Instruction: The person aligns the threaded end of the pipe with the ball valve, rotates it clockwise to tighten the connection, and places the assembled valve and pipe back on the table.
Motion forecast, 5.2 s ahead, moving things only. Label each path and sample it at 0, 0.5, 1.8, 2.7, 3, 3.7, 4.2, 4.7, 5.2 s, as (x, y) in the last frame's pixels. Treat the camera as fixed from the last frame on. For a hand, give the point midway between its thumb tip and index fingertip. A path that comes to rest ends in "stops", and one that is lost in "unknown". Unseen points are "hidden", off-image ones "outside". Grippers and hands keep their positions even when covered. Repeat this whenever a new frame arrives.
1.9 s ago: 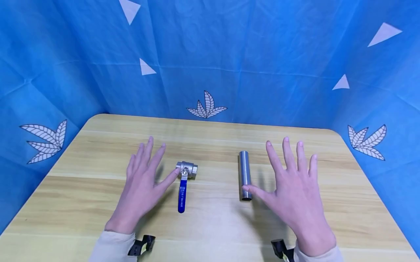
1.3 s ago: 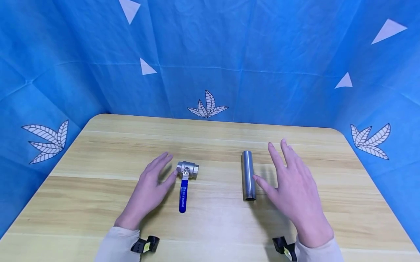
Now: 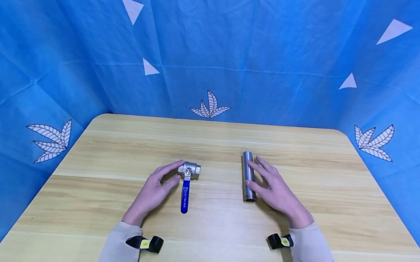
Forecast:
threaded steel pipe: (249, 176) (249, 176) (247, 176) (241, 173) (241, 174) (243, 172) stops
left hand: (179, 169) (179, 170) (184, 173) (184, 170) (184, 169) (184, 169) (184, 169) (185, 170) (187, 172)

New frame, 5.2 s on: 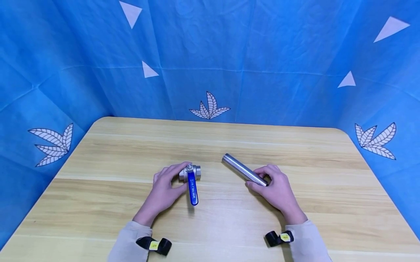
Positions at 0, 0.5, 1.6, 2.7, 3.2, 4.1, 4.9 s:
metal ball valve with blue handle: (190, 174) (189, 174) (184, 171) (190, 177) (191, 176) (195, 171) (198, 169)
threaded steel pipe: (245, 171) (246, 170) (245, 168) (229, 173) (230, 172) (234, 169) (236, 169)
left hand: (187, 174) (183, 174) (180, 170) (186, 176) (188, 175) (192, 169) (193, 168)
right hand: (247, 180) (248, 179) (254, 171) (243, 171) (244, 170) (247, 167) (248, 167)

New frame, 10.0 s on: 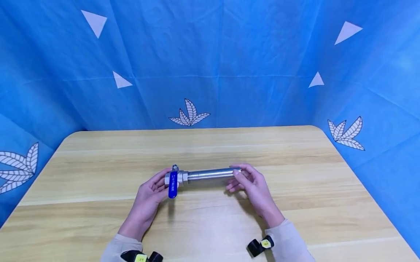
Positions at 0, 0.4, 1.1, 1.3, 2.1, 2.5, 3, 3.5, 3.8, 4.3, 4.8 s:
right hand: (230, 169) (230, 172) (230, 178) (231, 178) (226, 179) (227, 177) (226, 176) (226, 178) (229, 179) (223, 181) (224, 183)

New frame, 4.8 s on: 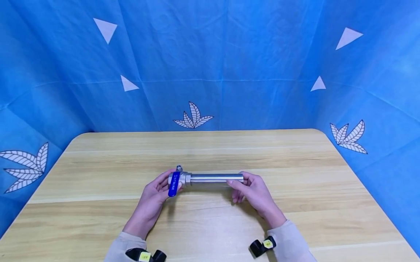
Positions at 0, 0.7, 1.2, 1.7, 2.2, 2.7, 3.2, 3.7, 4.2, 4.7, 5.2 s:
right hand: (227, 184) (229, 185) (228, 183) (227, 175) (227, 174) (229, 175) (228, 168) (228, 171) (227, 173) stops

